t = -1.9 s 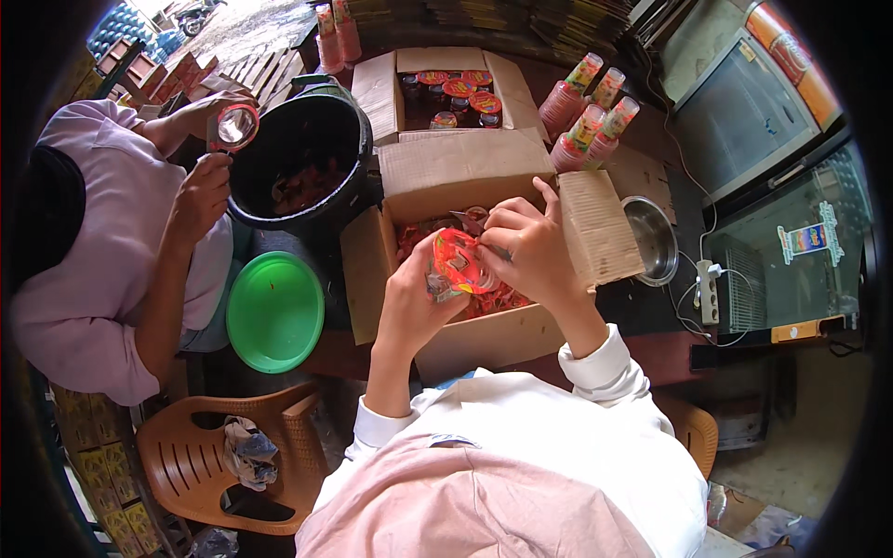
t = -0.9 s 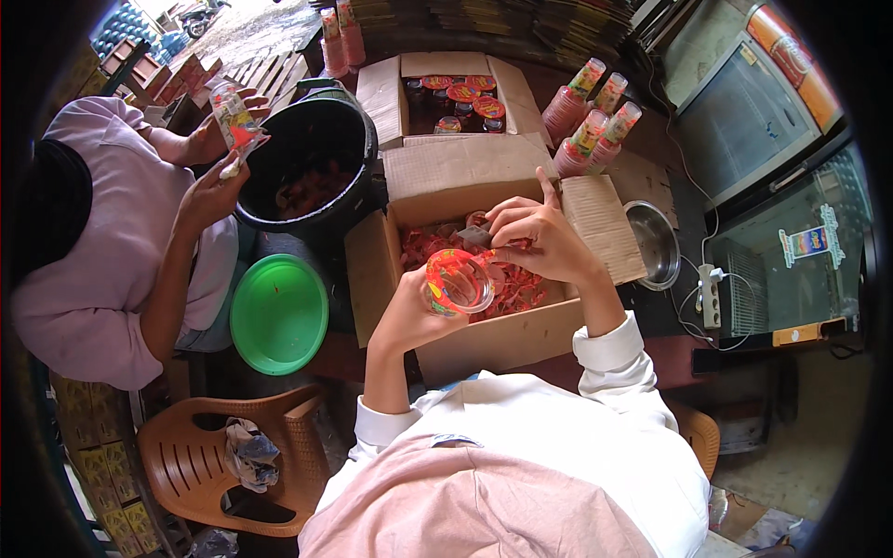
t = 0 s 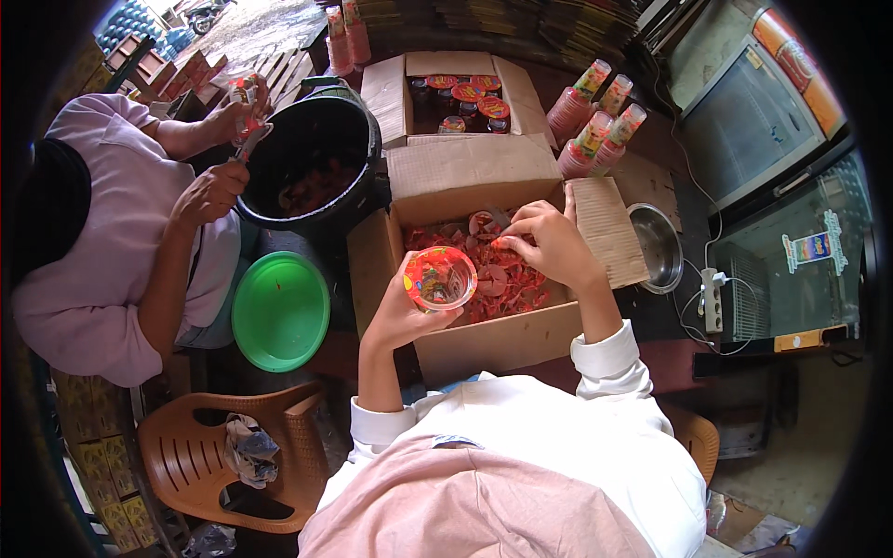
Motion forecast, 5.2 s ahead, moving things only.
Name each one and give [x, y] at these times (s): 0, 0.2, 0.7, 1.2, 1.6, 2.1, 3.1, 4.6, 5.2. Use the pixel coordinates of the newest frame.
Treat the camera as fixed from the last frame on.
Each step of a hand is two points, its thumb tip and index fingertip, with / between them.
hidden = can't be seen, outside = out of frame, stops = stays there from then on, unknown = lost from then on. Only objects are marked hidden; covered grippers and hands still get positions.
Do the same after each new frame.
clear printed plastic cup with red rim: [440, 280] [450, 274] [452, 264] [451, 271] [447, 285] [435, 308] [446, 293] [453, 298] [453, 295]
small metal knife: [500, 234] [504, 233] [489, 230] [473, 227] [475, 235] [476, 249] [477, 278] hidden [486, 236]
left hand: [460, 313]/[445, 262] [464, 305]/[450, 258] [465, 287]/[446, 243] [458, 296]/[450, 258] [455, 314]/[458, 282] [441, 342]/[454, 301] [464, 321]/[459, 274] [470, 330]/[475, 281] [471, 328]/[467, 270]
right hand: [502, 248]/[507, 241] [489, 251]/[500, 234] [472, 253]/[480, 250] [485, 247]/[491, 244] [489, 255]/[493, 253] unknown

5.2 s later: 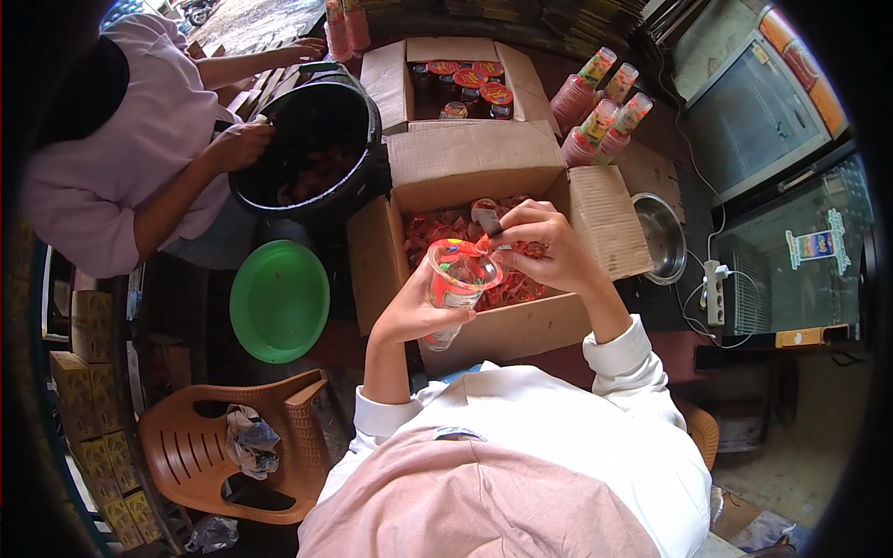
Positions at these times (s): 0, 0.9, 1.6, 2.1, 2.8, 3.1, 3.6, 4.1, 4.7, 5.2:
clear printed plastic cup with red rim: [456, 283] [458, 261] [448, 269] [458, 267] [439, 271] [436, 278] [436, 286] [440, 278] [436, 264] [455, 265]
small metal knife: [490, 223] [488, 205] [495, 198] [485, 208] [469, 223] [467, 223] [466, 224] [471, 217] [494, 207] [477, 241]
left hand: [475, 317]/[470, 257] [474, 290]/[463, 239] [462, 305]/[464, 257] [469, 292]/[459, 248] [449, 300]/[453, 258] [447, 305]/[452, 264] [441, 317]/[453, 270] [457, 310]/[456, 259] [468, 278]/[439, 238] [489, 279]/[453, 235]
right hand: [498, 264]/[493, 245] [497, 232]/[500, 227] [503, 225]/[504, 219] [479, 260]/[487, 250] [479, 245]/[479, 241] [475, 247]/[478, 242] [476, 249]/[480, 243] [484, 244]/[489, 237] [499, 230]/[503, 221] [512, 240]/[499, 229]

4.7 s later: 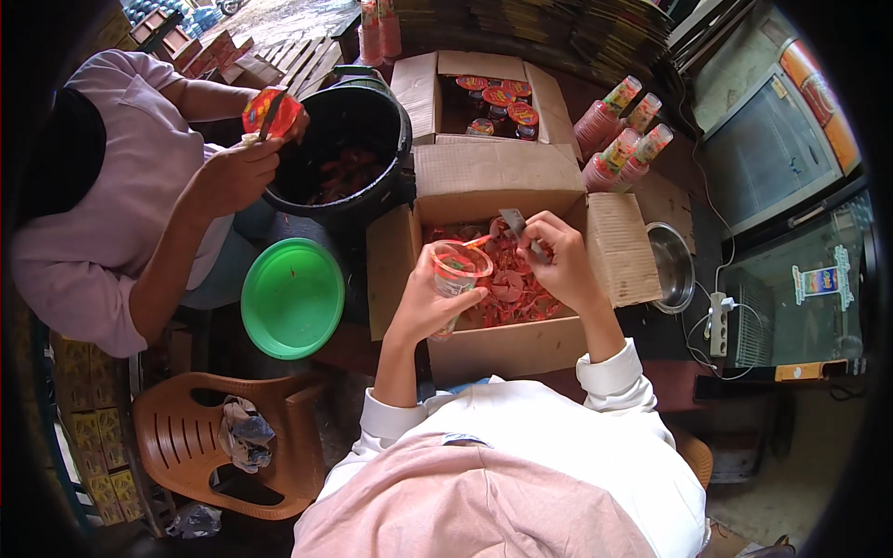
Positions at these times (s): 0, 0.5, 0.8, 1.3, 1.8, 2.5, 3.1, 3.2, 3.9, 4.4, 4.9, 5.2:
clear printed plastic cup with red rim: [456, 276] [477, 279] [479, 286] [485, 295] [484, 301] stops
small metal knife: [518, 226] [500, 258] [502, 259] [492, 271] [494, 274] stops
left hand: [487, 293]/[461, 251] [508, 296]/[477, 250] [510, 303]/[479, 254] [511, 315]/[488, 263] [509, 321]/[493, 268] [508, 321]/[495, 268] [507, 322]/[498, 270] [506, 322]/[495, 271] [507, 319]/[499, 273] stops
right hand: [521, 249]/[526, 241] [533, 259]/[522, 248] [532, 261]/[525, 251] [525, 268]/[524, 265] [522, 273]/[522, 269] [527, 273]/[526, 264] [533, 273]/[533, 267] [536, 273]/[539, 266] [524, 278]/[523, 269] stops

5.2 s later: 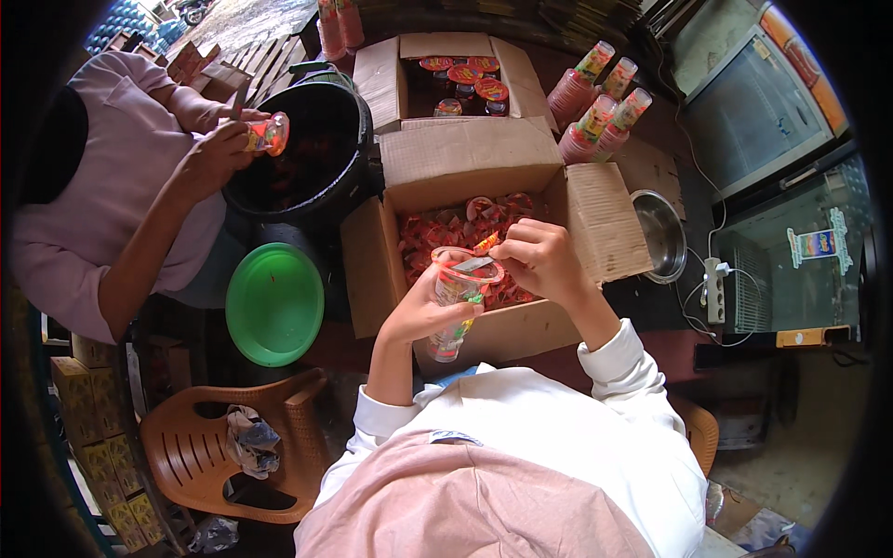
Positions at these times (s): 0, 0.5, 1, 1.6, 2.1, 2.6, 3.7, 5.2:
clear printed plastic cup with red rim: [459, 293] [458, 298] [458, 299] [459, 298] [462, 302] [458, 291] [514, 312] [513, 298]
small metal knife: [474, 264] [472, 264] [475, 265] [473, 264] [476, 265] [520, 226] [551, 253] [556, 209]
left hand: [480, 312]/[476, 265] [477, 308]/[480, 263] [480, 310]/[483, 266] [478, 309]/[485, 267] [479, 321]/[494, 277] [474, 330]/[473, 267] [532, 338]/[526, 281] [540, 330]/[538, 277]
right hand: [502, 257]/[502, 256] [501, 261]/[502, 257] [506, 256]/[509, 257] [502, 261]/[504, 258] [502, 261]/[496, 257] [522, 245]/[536, 225] [555, 295]/[559, 282] [556, 232]/[561, 226]

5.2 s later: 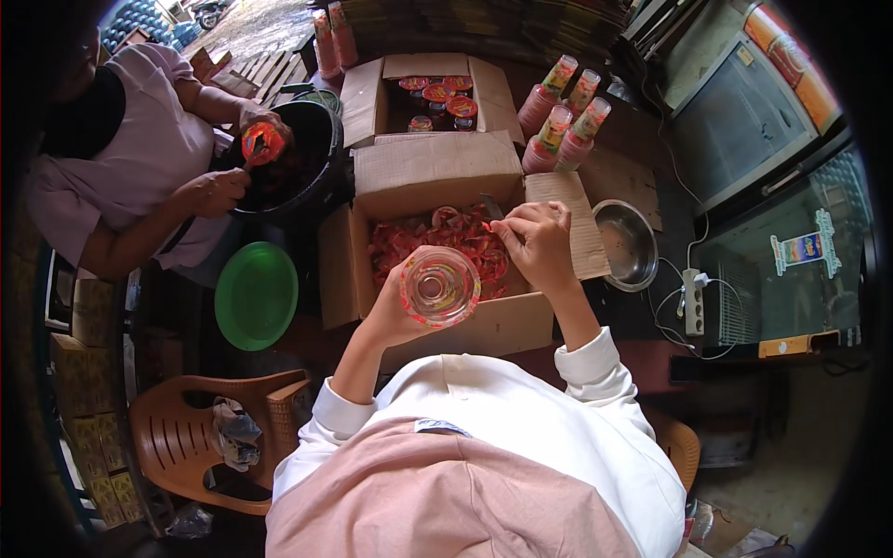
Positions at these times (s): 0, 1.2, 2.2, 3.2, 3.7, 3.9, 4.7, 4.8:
clear printed plastic cup with red rim: [438, 286] [417, 284] [408, 287] [419, 252] [334, 168] [316, 161] [302, 178] [309, 165]
small metal knife: [495, 212] [524, 259] [549, 275] stops
left hand: [465, 317]/[462, 268] [446, 308]/[431, 265] [436, 306]/[423, 267] [439, 260]/[419, 219] [318, 229]/[311, 225] [323, 251]/[322, 244] [147, 498]/[178, 499] [180, 516]/[182, 503]
right hand: [494, 232]/[500, 227] [519, 247]/[513, 244] [551, 282]/[549, 271] [451, 295]/[460, 248] [361, 197]/[368, 161] [328, 158]/[332, 131] [319, 189]/[316, 164] [325, 185]/[328, 157]

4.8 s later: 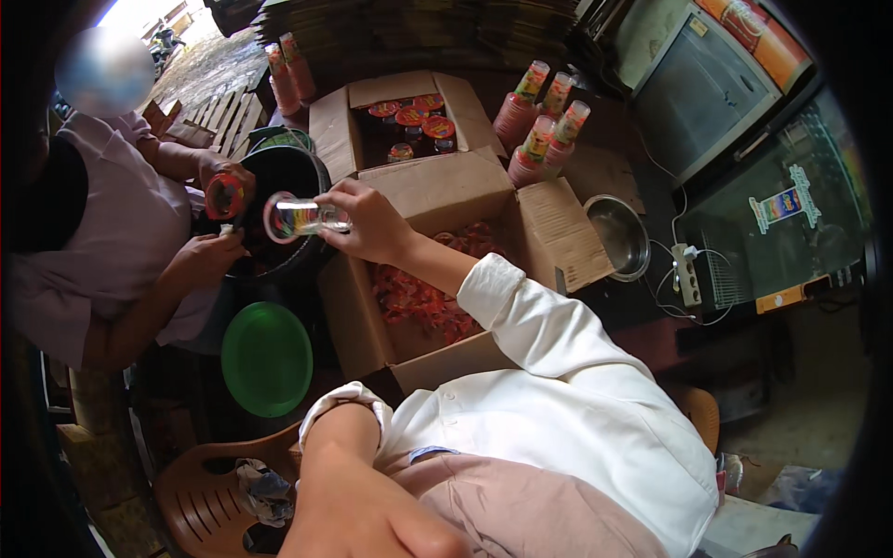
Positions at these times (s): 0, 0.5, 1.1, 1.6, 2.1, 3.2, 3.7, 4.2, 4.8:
clear printed plastic cup with red rim: [303, 218] [486, 136] [528, 130] [530, 145] [526, 145] [579, 138] [583, 154] [580, 155] [543, 157]
stack of nested red-rimmed plastic cups: [527, 159] [527, 159] [527, 159] [531, 163] [526, 163] [524, 196] [527, 219] [526, 226] [488, 238]
left hand: outside [275, 420]/[338, 358] [342, 304]/[371, 285] [360, 264]/[376, 255] [361, 257]/[376, 247] [431, 257]/[422, 239] [448, 270]/[440, 251] [451, 276]/[446, 263] [436, 282]/[417, 275]
right hand: [324, 237]/[321, 206] [518, 138]/[526, 120] [511, 133]/[544, 108] [510, 158]/[535, 142] [505, 162]/[527, 147] [547, 155]/[543, 148] [547, 169]/[541, 159] [543, 173]/[537, 165] [505, 185]/[502, 177]

